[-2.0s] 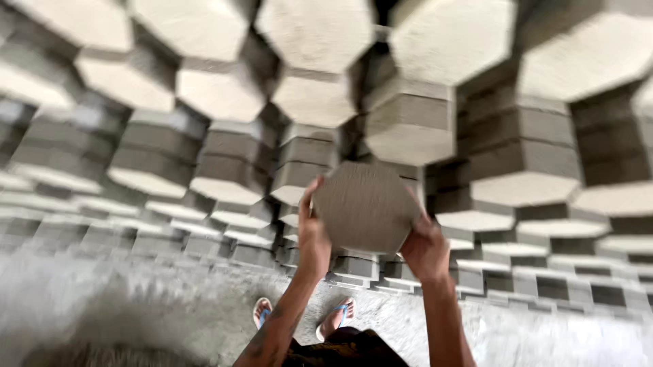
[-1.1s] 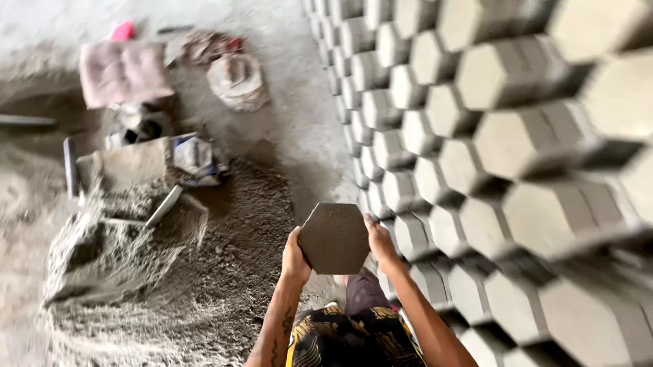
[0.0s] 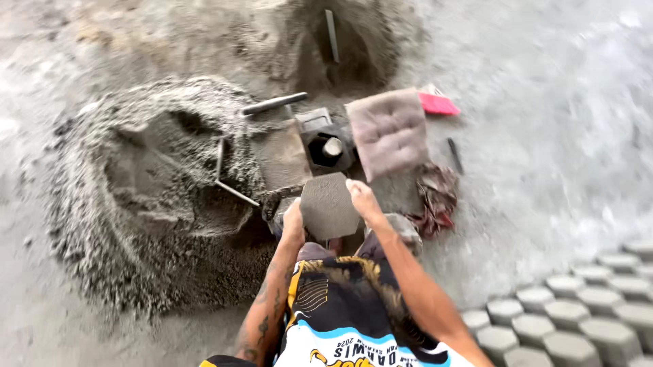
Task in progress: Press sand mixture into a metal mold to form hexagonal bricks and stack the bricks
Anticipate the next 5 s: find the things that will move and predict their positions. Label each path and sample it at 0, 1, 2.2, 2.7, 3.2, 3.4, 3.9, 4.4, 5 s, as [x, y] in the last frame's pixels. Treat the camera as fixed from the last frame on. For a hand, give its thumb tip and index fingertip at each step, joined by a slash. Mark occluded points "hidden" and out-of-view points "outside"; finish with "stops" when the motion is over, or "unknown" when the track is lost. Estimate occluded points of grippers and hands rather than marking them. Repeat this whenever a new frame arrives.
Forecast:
flat hexagonal base plate: [329, 206] [265, 156] [282, 155] [282, 155] [282, 155] [282, 155] hidden hidden hidden
square metal mold with hexagonal cavity: [329, 149] [329, 149] [329, 149] [325, 156] [330, 145] [321, 140] [277, 152] stops
pale flat scraper blade: [238, 194] [238, 194] [238, 194] [238, 194] [238, 194] [238, 194] [238, 194] [230, 189] [221, 230]
dark flat scraper blade: [220, 159] [220, 159] [220, 159] [220, 159] [220, 159] [220, 159] [220, 159] [218, 154] [185, 98]
left hand: [302, 198]/[306, 199] [272, 159]/[261, 173] [316, 176]/[315, 181] [307, 258]/[312, 265] [324, 191]/[334, 189] [311, 184]/[320, 182] [271, 195]/[280, 189] [241, 191]/[244, 198] [220, 224]/[226, 226]
right hand: [348, 181]/[348, 181] [272, 149]/[257, 144] [303, 141]/[300, 131] [308, 131]/[304, 133] [302, 113]/[313, 113] [293, 104]/[304, 105] [249, 114]/[259, 118] [229, 136]/[228, 132] [200, 97]/[192, 98]

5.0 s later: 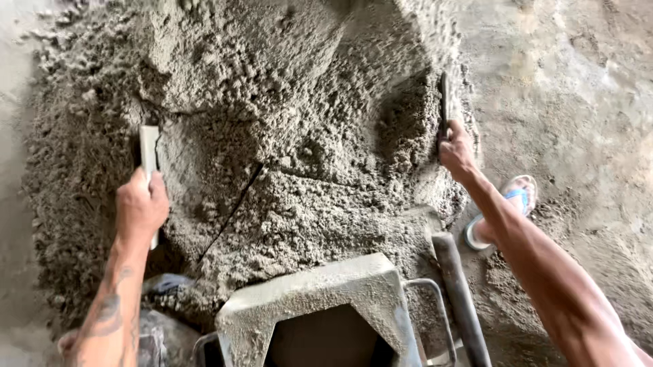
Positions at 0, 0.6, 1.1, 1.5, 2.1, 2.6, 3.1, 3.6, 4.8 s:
pale flat scraper blade: [150, 173] [244, 150] [215, 175] [268, 294] outside outside outside [202, 331] [236, 360]
dark flat scraper blade: [445, 110] [354, 152] [355, 172] [386, 284] [305, 309] [270, 216] [267, 240] [284, 301] outside
left hand: [154, 174]/[154, 185] [247, 164]/[251, 168] [234, 194]/[222, 174] [257, 317]/[248, 300] outside outside outside [226, 353]/[221, 338] outside/[253, 348]
right hand: [447, 140]/[443, 125] [350, 158]/[345, 143] [374, 178]/[367, 158] [380, 310]/[377, 276] [366, 284]/[345, 281] [300, 210]/[298, 209] [313, 231]/[301, 235] [348, 296]/[324, 290] outside

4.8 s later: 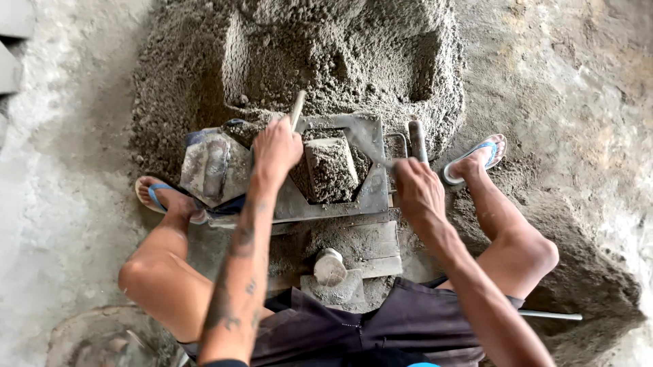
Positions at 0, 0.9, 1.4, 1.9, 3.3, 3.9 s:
pale flat scraper blade: [292, 120] [294, 52] [288, 80] stops
dark flat scraper blade: [386, 163] [374, 58] [344, 67] [354, 74] stops
hexagonal press plate with wooden handle: [117, 354] [117, 354] [117, 354] [117, 354] [337, 157] [334, 174]
left hand: [299, 140]/[298, 130] [287, 66]/[283, 64] [277, 100]/[271, 93] [106, 310]/[84, 307] [354, 160]/[348, 138] [345, 162]/[343, 161]
right hand: [395, 175]/[389, 179] [389, 54]/[390, 67] [342, 80]/[342, 70] [136, 241]/[129, 235] [359, 127]/[364, 142] [360, 151]/[359, 166]

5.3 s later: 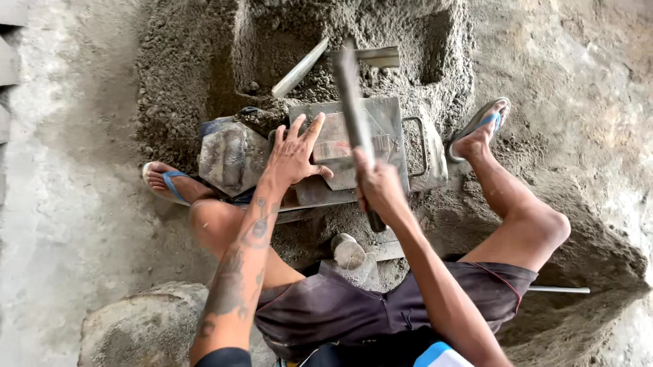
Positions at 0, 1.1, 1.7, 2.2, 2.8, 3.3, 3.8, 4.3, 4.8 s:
hexagonal press plate with wooden handle: [342, 148] [353, 153] [346, 150] [311, 141] [145, 363] [140, 350] stops
round metal bar: [357, 133] [420, 167] [407, 169] stops
rectangular steel trowel: [558, 290] [558, 290] [558, 290] [558, 290] [558, 290] [558, 290] [558, 290] [531, 292] [479, 307]
left hand: [334, 179]/[320, 116] [368, 167]/[350, 122] [362, 168]/[346, 125] [320, 157]/[298, 134] outside [134, 352]/[98, 360] [564, 249]/[548, 170] [485, 299]/[462, 272] [478, 300]/[462, 284]
right hand: [365, 147]/[360, 178] [423, 162]/[412, 192] [386, 157]/[395, 140] [334, 149]/[325, 125] [146, 347]/[135, 348] [150, 325]/[133, 309] [532, 199]/[503, 184] [536, 294]/[530, 297] [490, 309]/[475, 307]

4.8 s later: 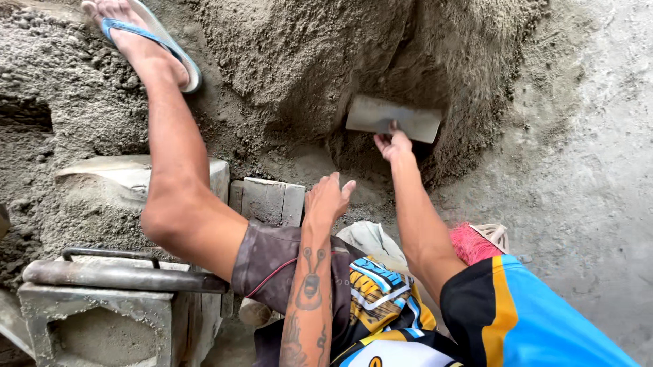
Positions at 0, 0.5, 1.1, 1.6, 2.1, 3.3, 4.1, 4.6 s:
rectangular steel trowel: [393, 119] [375, 165] [383, 116] [150, 178] [101, 318] outside [105, 290] [118, 303]
left hand: [353, 184]/[337, 176] [361, 185]/[345, 177] [317, 159]/[306, 141] outside outside outside outside outside
right hand: [395, 119]/[390, 128] [377, 169]/[376, 167] [386, 138]/[389, 127] [186, 197]/[183, 183] [140, 328]/[118, 325] outside [92, 313]/[117, 296] [98, 330]/[127, 310]

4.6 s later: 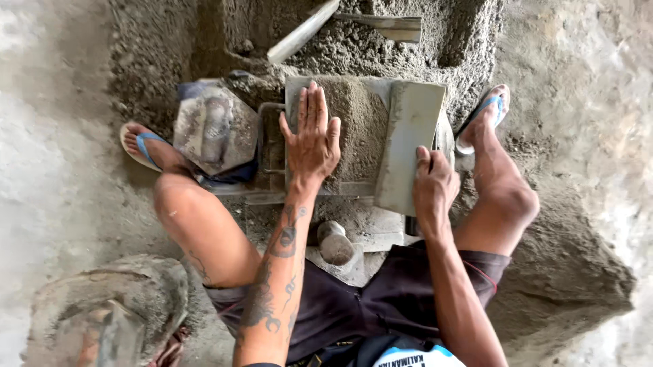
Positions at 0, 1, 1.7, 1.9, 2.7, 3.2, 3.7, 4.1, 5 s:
rectangular steel trowel: [410, 148] [592, 314] [542, 311] stops
thick hexagonal metal tamper lid: [215, 129] [215, 129] [215, 129] [215, 129] [215, 129] [220, 130] [316, 121] [363, 140] [362, 140]
left hand: [337, 118]/[322, 87] [619, 310]/[617, 275] [585, 310]/[592, 274] [531, 240]/[534, 196] [232, 106]/[212, 97] [237, 124]/[206, 122] [339, 140]/[322, 103] [378, 161]/[374, 127] [378, 159]/[374, 127]
right hand: [416, 145]/[414, 159] [571, 318]/[554, 319] [602, 280]/[580, 252] outside/[620, 190] [269, 106]/[260, 98] [226, 116]/[220, 114] [335, 143]/[334, 105] [378, 159]/[382, 129] [377, 157]/[379, 128]

